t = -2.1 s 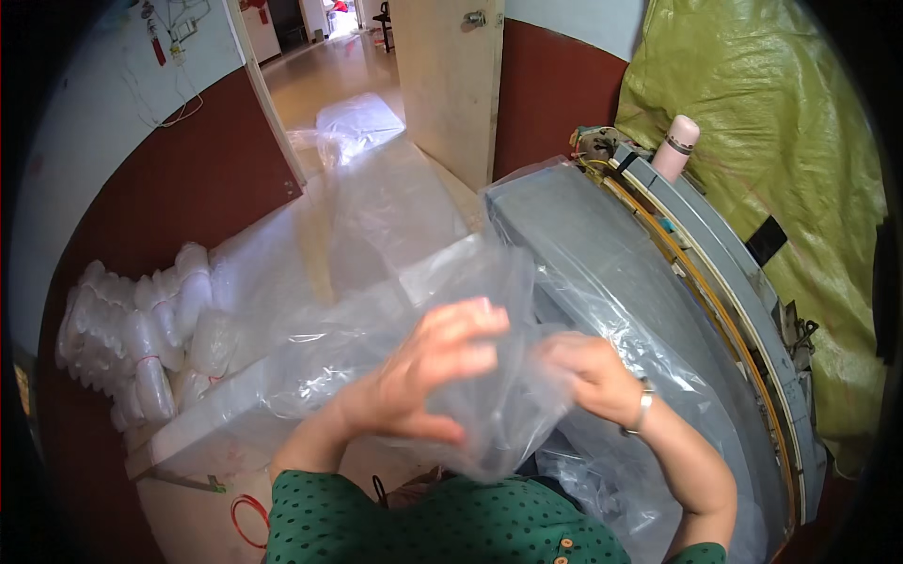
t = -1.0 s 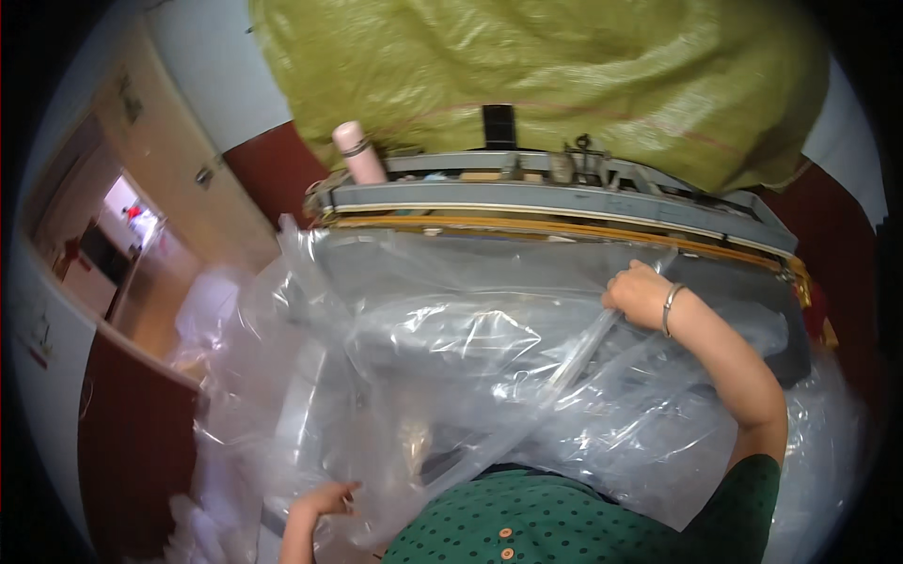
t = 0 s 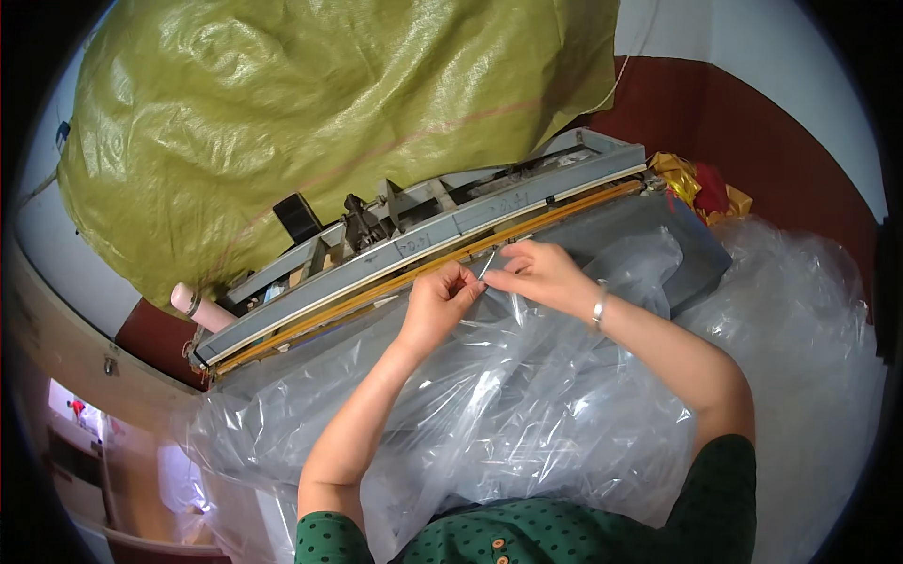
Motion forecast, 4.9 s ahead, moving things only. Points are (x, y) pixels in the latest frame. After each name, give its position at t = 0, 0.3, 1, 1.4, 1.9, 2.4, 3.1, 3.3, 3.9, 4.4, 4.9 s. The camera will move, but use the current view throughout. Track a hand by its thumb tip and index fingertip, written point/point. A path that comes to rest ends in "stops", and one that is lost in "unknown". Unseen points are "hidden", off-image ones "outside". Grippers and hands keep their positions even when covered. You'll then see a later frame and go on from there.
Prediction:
large clear plastic sheet: (501, 402) (526, 392) (540, 392) (448, 436) (414, 439) (440, 431) (449, 401) (449, 377) (443, 384) (378, 420) (435, 434)
left hand: (481, 285)/(473, 288) (427, 341)/(423, 343) (361, 400)/(360, 398) (241, 458)/(241, 450) (243, 472)/(226, 464) (303, 397)/(300, 389) (247, 372)/(251, 377) (246, 355)/(249, 360) (247, 357)/(247, 358) (205, 417)/(205, 420) (316, 441)/(290, 416)
right hand: (499, 273)/(508, 272) (567, 259)/(571, 263) (671, 231)/(676, 227) (692, 221)/(696, 224) (688, 220)/(692, 224) (712, 214)/(713, 216) (627, 201)/(630, 205) (620, 187)/(623, 193) (641, 190)/(645, 185) (428, 308)/(438, 305) (649, 268)/(659, 270)

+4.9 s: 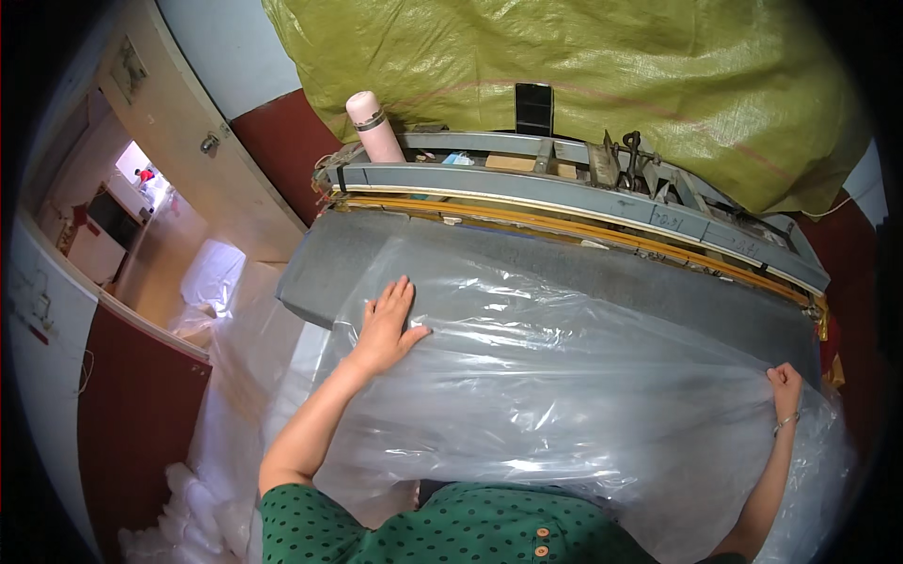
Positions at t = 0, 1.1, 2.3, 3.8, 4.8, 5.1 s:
large clear plastic sheet: (550, 395) (568, 352) (552, 382) (624, 404) (617, 391) (598, 382)
left hand: (425, 331)/(411, 290) (372, 201)/(372, 210) (297, 325)/(296, 320) (642, 211)/(632, 211) (639, 231)/(622, 229) (550, 418)/(563, 416)
right hand: (772, 372)/(777, 380) (765, 278)/(764, 286) (826, 393)/(831, 394) (695, 224)/(690, 200) (645, 235)/(635, 222) (740, 278)/(735, 281)

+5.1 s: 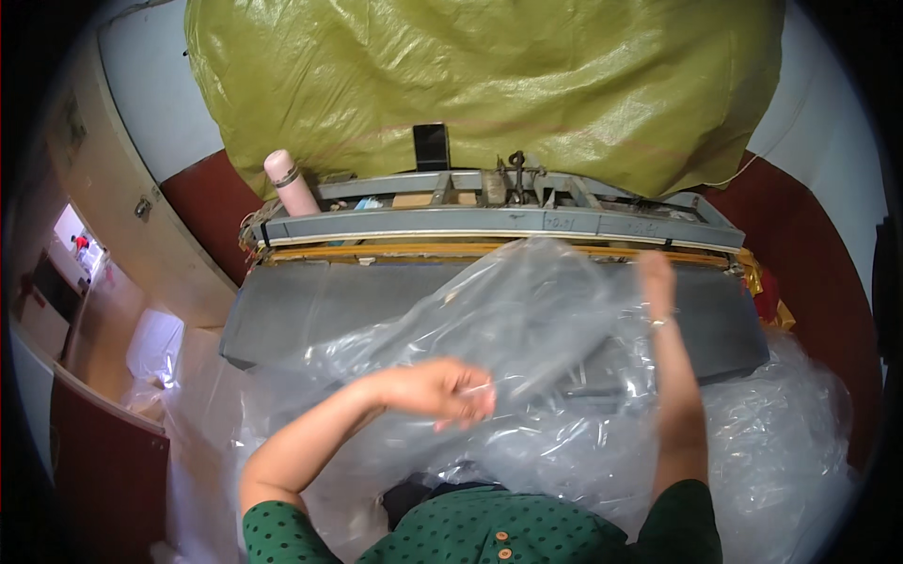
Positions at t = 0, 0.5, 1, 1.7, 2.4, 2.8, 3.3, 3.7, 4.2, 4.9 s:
large clear plastic sheet: (522, 381) (477, 429) (476, 391) (555, 409) (594, 402) (544, 410) (484, 403) (474, 412) (482, 412) (492, 415)
left hand: (478, 417)/(490, 413) (201, 410)/(204, 405) (277, 311)/(258, 295) (500, 331)/(506, 331) (493, 455)/(489, 440) (312, 385)/(304, 357) (233, 382)/(241, 377) (294, 326)/(309, 290) (352, 310)/(347, 295) (360, 300)/(357, 301)
right hand: (645, 257)/(641, 261) (794, 387)/(793, 390) (750, 314)/(754, 320) (746, 316)/(748, 323) (742, 314)/(743, 321) (747, 318)/(748, 320) (755, 318)/(756, 322) (759, 320)/(764, 319) (754, 316)/(759, 316) (774, 332)/(768, 333)

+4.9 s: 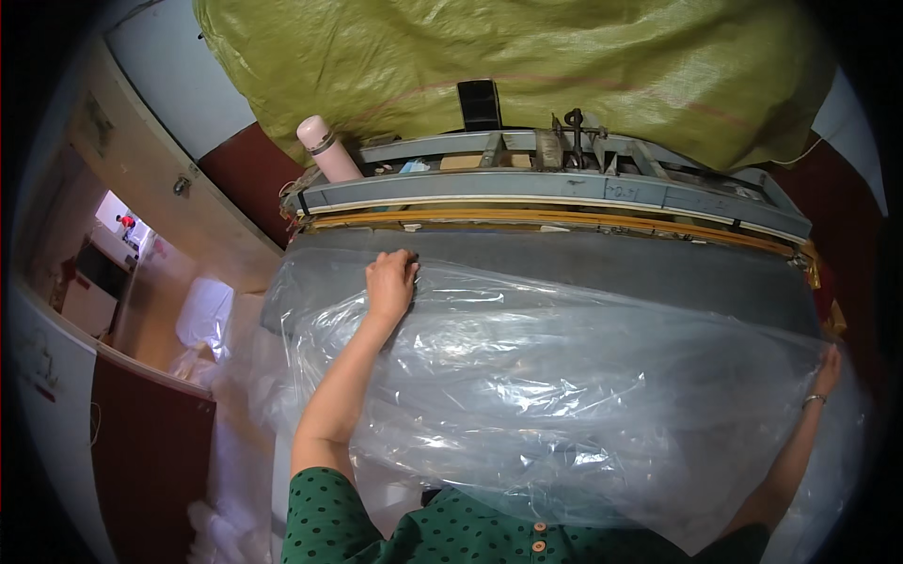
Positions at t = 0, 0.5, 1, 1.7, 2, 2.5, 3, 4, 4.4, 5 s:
large clear plastic sheet: (543, 395) (574, 372) (586, 342) (550, 346) (493, 363) (525, 390) (547, 406) (621, 397) (617, 393) (620, 389)
left hand: (414, 264)/(411, 265) (351, 234)/(353, 238) (359, 216)/(358, 222) (351, 230)/(351, 229) (313, 270)/(307, 266) (354, 375)/(347, 374) (248, 275)/(246, 272) (583, 489)/(581, 466) (583, 472)/(579, 455) (526, 512)/(527, 454)
right hand: (834, 345)/(828, 344) (798, 276)/(794, 278) (784, 249)/(786, 256) (763, 191)/(764, 190) (480, 207)/(487, 195) (636, 263)/(644, 262) (841, 382)/(840, 392) (818, 332)/(819, 343) (817, 327)/(818, 338) (811, 321)/(813, 332)

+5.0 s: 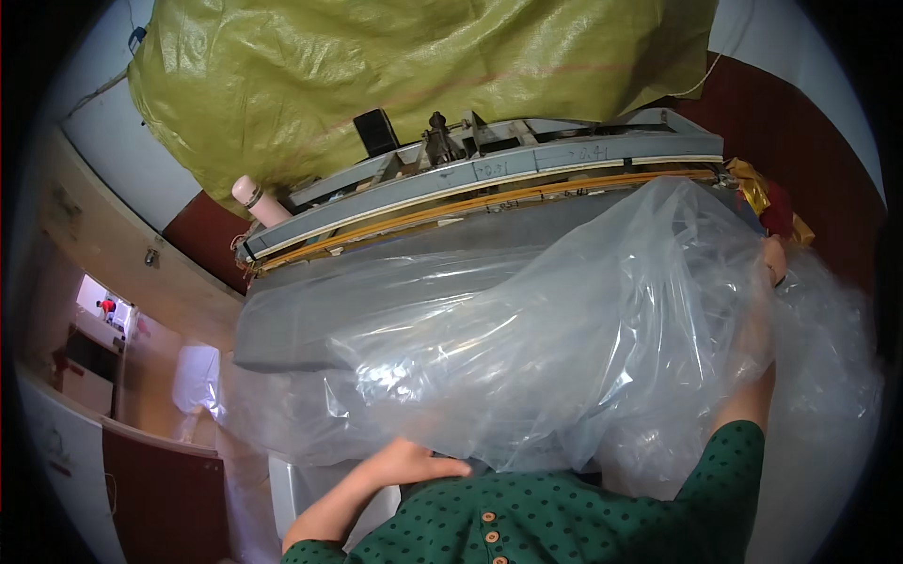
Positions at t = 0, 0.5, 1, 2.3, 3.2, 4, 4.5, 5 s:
large clear plastic sheet: (550, 352) (495, 353) (452, 334) (486, 352) (511, 319) (507, 346) (507, 390) (500, 336)
left hand: (459, 476)/(450, 422) (278, 381)/(295, 368) (141, 305)/(142, 308) (340, 282)/(336, 282) (267, 233)/(272, 233) (233, 361)/(238, 361) (247, 402)/(252, 402) (279, 277)/(280, 284)
right hand: (758, 240)/(764, 249) (764, 243)/(770, 251) (770, 240)/(776, 248) (783, 261)/(783, 268) (791, 194)/(801, 204) (802, 264)/(801, 262) (782, 317)/(780, 323) (717, 199)/(719, 203)

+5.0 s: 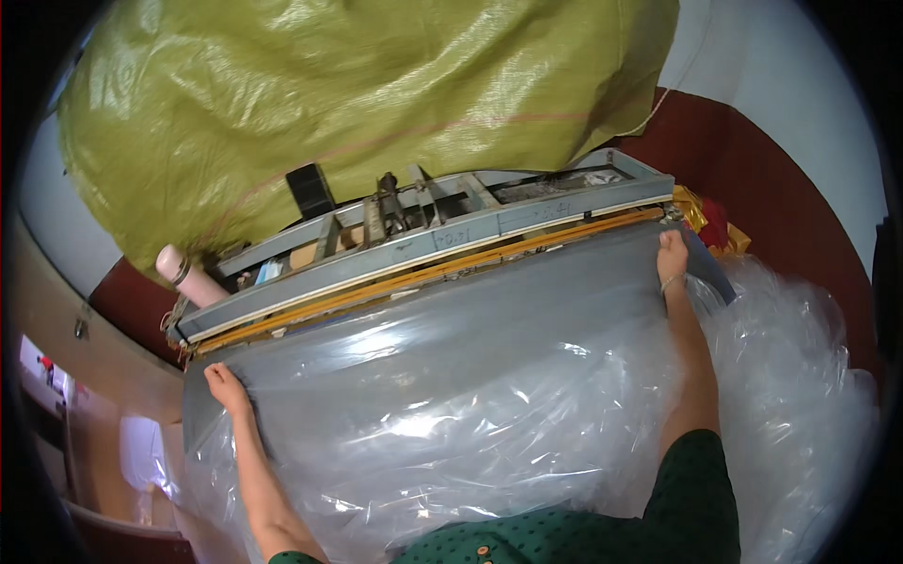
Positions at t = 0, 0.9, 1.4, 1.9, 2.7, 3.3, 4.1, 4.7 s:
large clear plastic sheet: (473, 409) (460, 391) (386, 424) (395, 448) (477, 419) (386, 434) (465, 401) (478, 402)
left hand: (219, 363)/(220, 370) (213, 346)/(212, 347) (212, 373)/(209, 372) (212, 435)/(184, 414) (298, 500)/(286, 475) (78, 413)/(70, 410) (313, 401)/(299, 368) (321, 411)/(305, 358)
right hand: (664, 232)/(666, 235) (659, 216)/(660, 216) (513, 187)/(517, 182) (336, 343)/(348, 341) (703, 264)/(710, 267) (711, 249)/(717, 253) (703, 263)/(706, 266) (701, 262)/(704, 265)

